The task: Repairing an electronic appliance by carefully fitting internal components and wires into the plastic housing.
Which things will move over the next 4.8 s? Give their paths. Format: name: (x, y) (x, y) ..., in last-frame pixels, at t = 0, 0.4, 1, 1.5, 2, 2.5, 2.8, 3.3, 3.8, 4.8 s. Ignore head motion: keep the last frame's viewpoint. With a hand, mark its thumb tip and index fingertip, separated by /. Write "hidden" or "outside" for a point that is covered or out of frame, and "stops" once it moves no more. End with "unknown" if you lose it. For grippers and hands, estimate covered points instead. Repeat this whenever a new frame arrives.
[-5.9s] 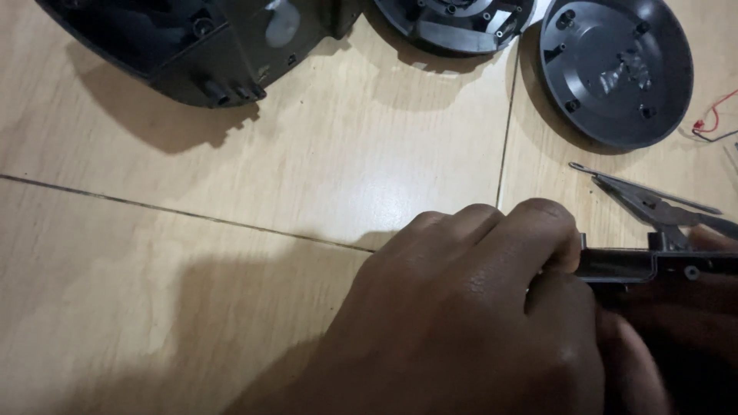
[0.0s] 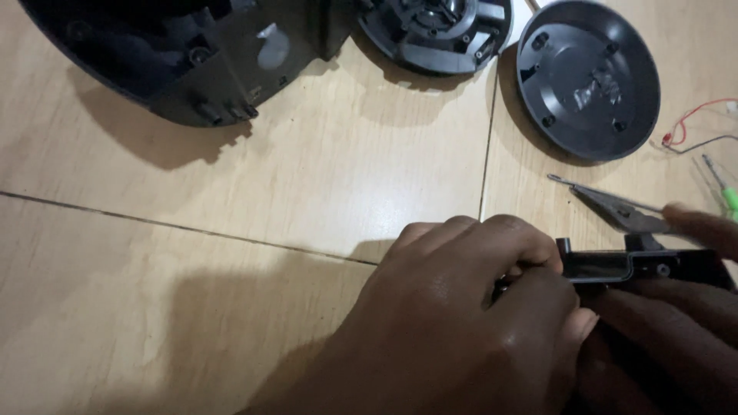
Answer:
black plastic housing half with speaker: (594, 340) (598, 328) (597, 327) (597, 330) (604, 329) (611, 330) (609, 327) (613, 320) (647, 337) (643, 349)
left hand: (580, 321)/(555, 295) (565, 311)/(547, 299) (571, 303)/(545, 299) (582, 305)/(548, 304) (583, 313)/(552, 302) (615, 313)/(563, 313) (598, 325)/(585, 306) (681, 337)/(604, 296) (640, 342)/(619, 310) (673, 362)/(655, 330)
right hand: (587, 361)/(577, 293) (607, 337)/(587, 310) (598, 318)/(618, 310) (581, 309)/(588, 304) (601, 293)/(603, 292) (608, 327)/(605, 298) (610, 308)/(605, 292) (611, 303)/(596, 301) (619, 355)/(640, 290) (610, 344)/(589, 315)

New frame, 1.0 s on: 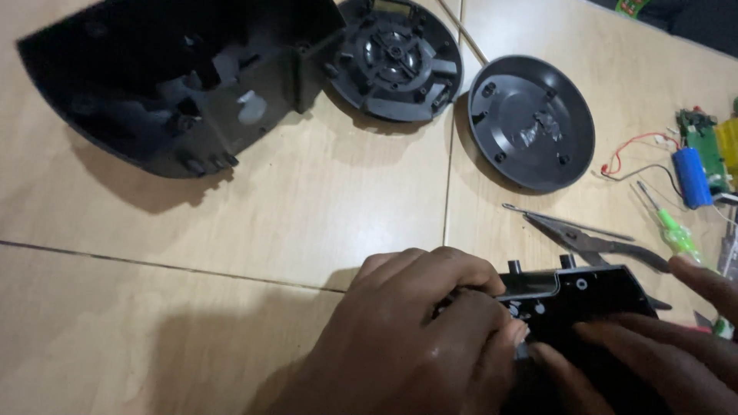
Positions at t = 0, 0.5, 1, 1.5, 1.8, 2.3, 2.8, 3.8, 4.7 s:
black plastic housing half with speaker: (548, 346) (543, 349) (550, 347) (556, 348) (556, 345) (557, 339) (588, 353) (587, 364) (602, 368)
left hand: (514, 326)/(496, 322) (522, 327)/(498, 326) (524, 334)/(501, 325) (543, 334)/(509, 335) (533, 345)/(530, 327) (584, 354)/(542, 317) (575, 358)/(559, 330) (591, 376)/(581, 347) (600, 348)/(575, 328)
right hand: (555, 336)/(571, 328) (533, 329)/(539, 324) (550, 313)/(553, 312) (561, 345)/(557, 317) (562, 326)/(557, 311) (563, 321)/(552, 320) (570, 371)/(582, 309) (567, 361)/(548, 333) (594, 319)/(567, 329)

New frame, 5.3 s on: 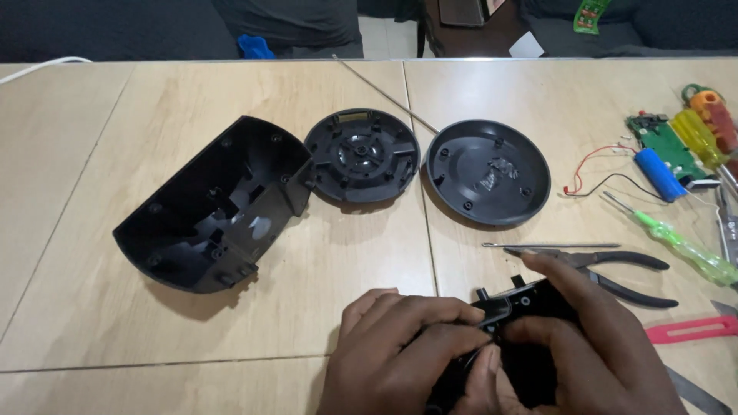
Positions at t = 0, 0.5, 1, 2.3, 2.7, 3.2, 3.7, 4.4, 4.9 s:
left hand: (487, 340)/(486, 338) (485, 339)/(489, 343) (485, 339)/(485, 348) (504, 350)/(501, 340) (500, 346)/(492, 347) (506, 345)/(491, 339) (501, 335)/(490, 338) (469, 320)/(474, 336) (460, 322)/(462, 338)
right hand: (496, 337)/(506, 346) (501, 344)/(512, 351) (509, 335)/(508, 350) (511, 349)/(494, 335) (513, 353)/(492, 339) (501, 352)/(495, 333) (507, 320)/(483, 342) (466, 324)/(485, 336) (491, 365)/(495, 341)

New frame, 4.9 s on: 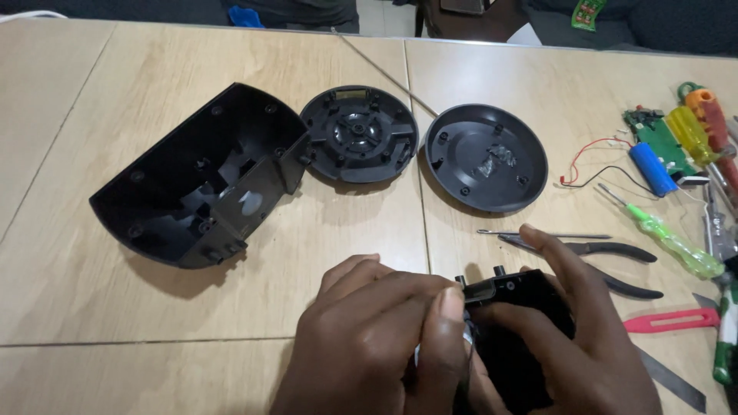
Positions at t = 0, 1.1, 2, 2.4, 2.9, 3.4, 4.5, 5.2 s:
black plastic housing half with speaker: (494, 346) (494, 338) (484, 333) (476, 333) (484, 333) (497, 334) (483, 330) (518, 332)
left hand: (451, 296)/(451, 314) (469, 308)/(456, 317) (491, 320)/(459, 335) (479, 317)/(446, 335) (465, 297)/(459, 314) (473, 297)/(457, 318) (478, 296)/(460, 319) (512, 344)/(482, 321)
right hand: (477, 344)/(482, 320) (471, 322)/(484, 324) (496, 312)/(476, 326) (484, 301)/(464, 311) (484, 316)/(476, 309) (483, 330)/(482, 318) (489, 303)/(474, 306) (570, 166)/(556, 158)

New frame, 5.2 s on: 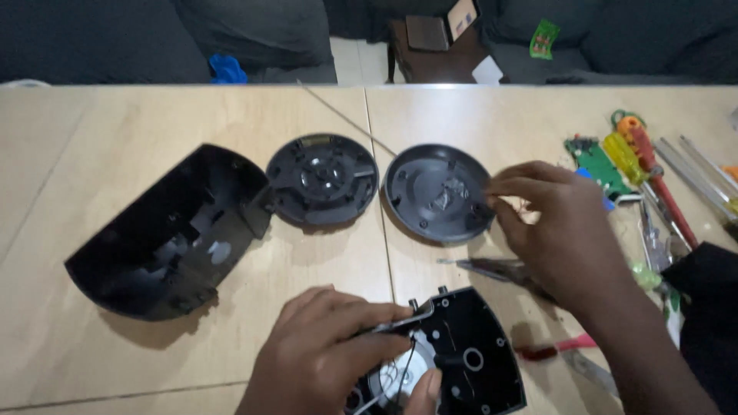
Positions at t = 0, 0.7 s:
black plastic housing half with speaker: (438, 360) (424, 350)
left hand: (432, 371)/(409, 352) (376, 311)/(394, 329)
right hand: (494, 203)/(482, 197) (470, 207)/(448, 198)

